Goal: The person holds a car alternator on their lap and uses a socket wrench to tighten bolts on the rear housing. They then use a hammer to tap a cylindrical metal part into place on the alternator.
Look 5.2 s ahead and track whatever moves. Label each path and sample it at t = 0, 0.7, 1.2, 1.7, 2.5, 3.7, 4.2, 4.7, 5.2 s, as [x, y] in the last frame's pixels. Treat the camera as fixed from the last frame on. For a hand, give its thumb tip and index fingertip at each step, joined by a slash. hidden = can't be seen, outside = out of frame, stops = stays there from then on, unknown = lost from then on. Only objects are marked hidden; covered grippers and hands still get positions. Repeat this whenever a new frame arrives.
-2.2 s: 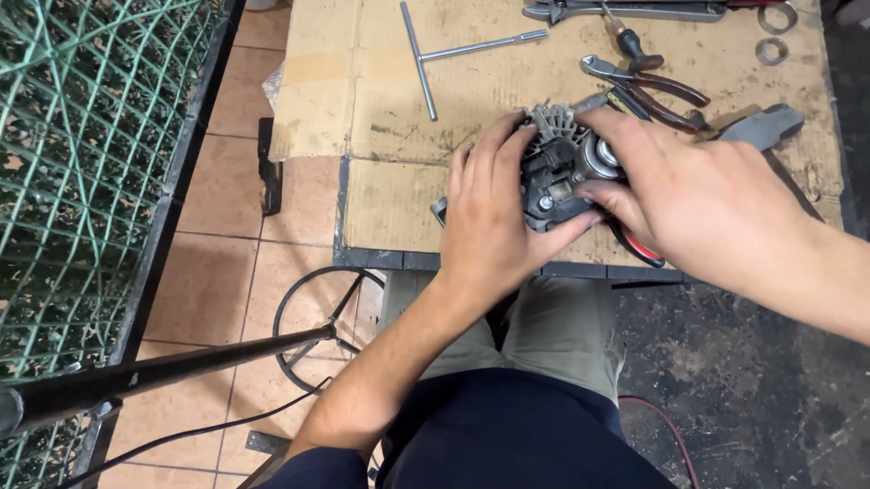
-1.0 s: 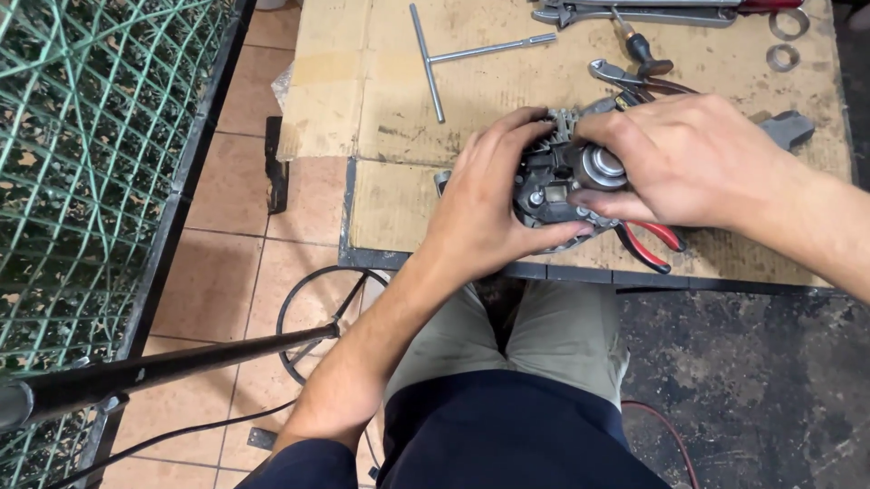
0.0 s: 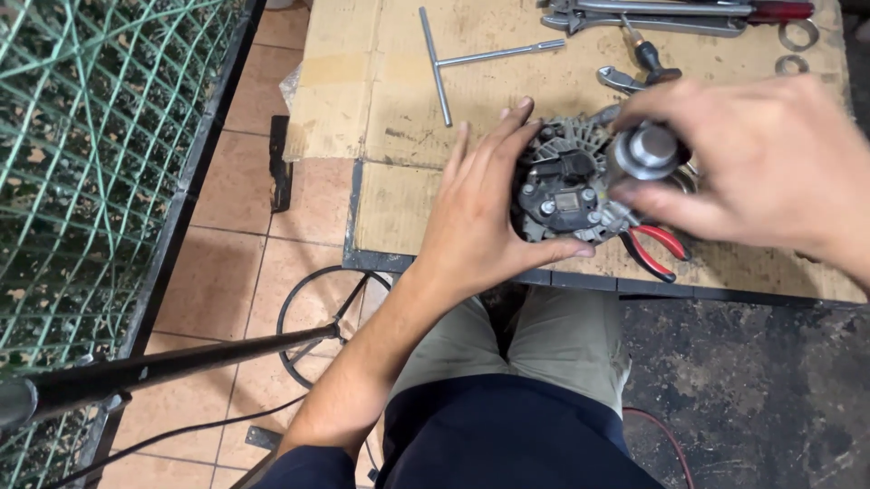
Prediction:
metal socket driver with side handle: [646, 152] [540, 155] [540, 171] [549, 168] [542, 157] [546, 176] [537, 171] [535, 170] [545, 164]
left hand: [589, 256]/[533, 118] [566, 254]/[510, 134] stops
right hand: [620, 191]/[634, 112] [552, 193]/[505, 141] [560, 204]/[498, 165] [557, 216]/[510, 134] [599, 151]/[505, 170] [582, 150]/[509, 155] [569, 171]/[502, 140] [562, 194]/[503, 126] [555, 199]/[519, 133]

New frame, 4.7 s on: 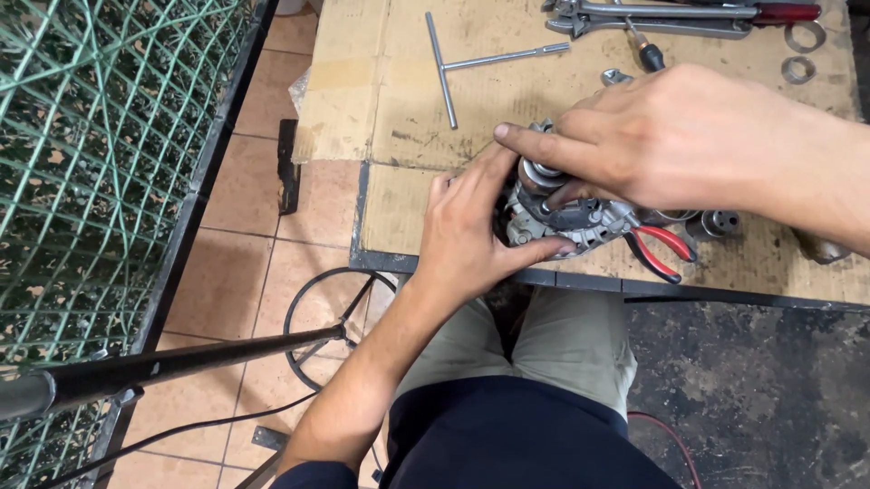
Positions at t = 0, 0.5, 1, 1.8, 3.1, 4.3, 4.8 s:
metal socket driver with side handle: [542, 171] [552, 165] [626, 170] [611, 189] [622, 186] [613, 204] [652, 208]
right hand: [569, 195]/[511, 128] [562, 200]/[526, 135] [641, 205]/[597, 147] [636, 205]/[573, 163] [661, 197]/[572, 203] [614, 230]/[581, 155] [632, 229]/[617, 201]

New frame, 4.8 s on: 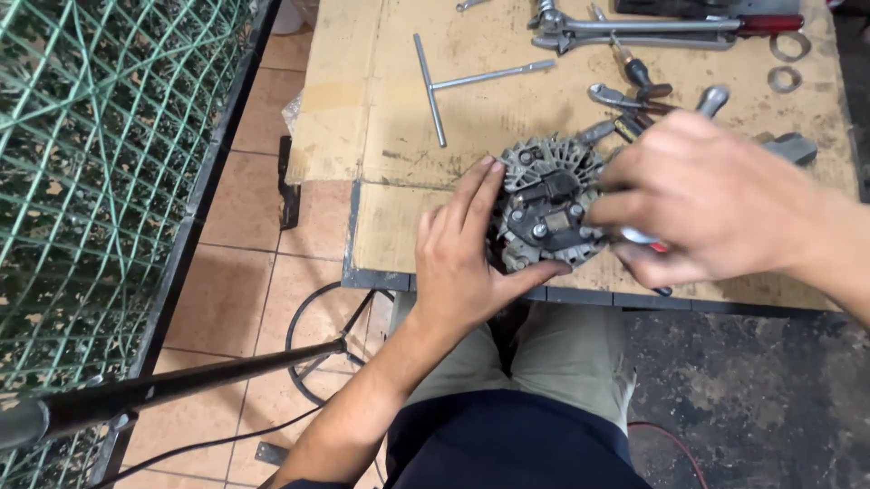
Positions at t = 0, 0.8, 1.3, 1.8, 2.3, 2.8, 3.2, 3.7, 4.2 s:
metal socket driver with side handle: [636, 231] [660, 135] [691, 108] stops
left hand: [566, 270]/[497, 166] [567, 277]/[497, 179] [554, 263]/[566, 166] [559, 237]/[572, 172] [556, 234]/[570, 172] [550, 254]/[520, 150] [534, 238]/[501, 153] [535, 279]/[486, 157] [531, 273]/[497, 159]
right hand: [619, 251]/[605, 221] [638, 166]/[638, 119] [599, 269]/[583, 170] [594, 253]/[583, 178] [589, 253]/[580, 182] [585, 251]/[646, 128] [612, 230]/[628, 165] [624, 243]/[631, 154] [592, 279]/[628, 166]

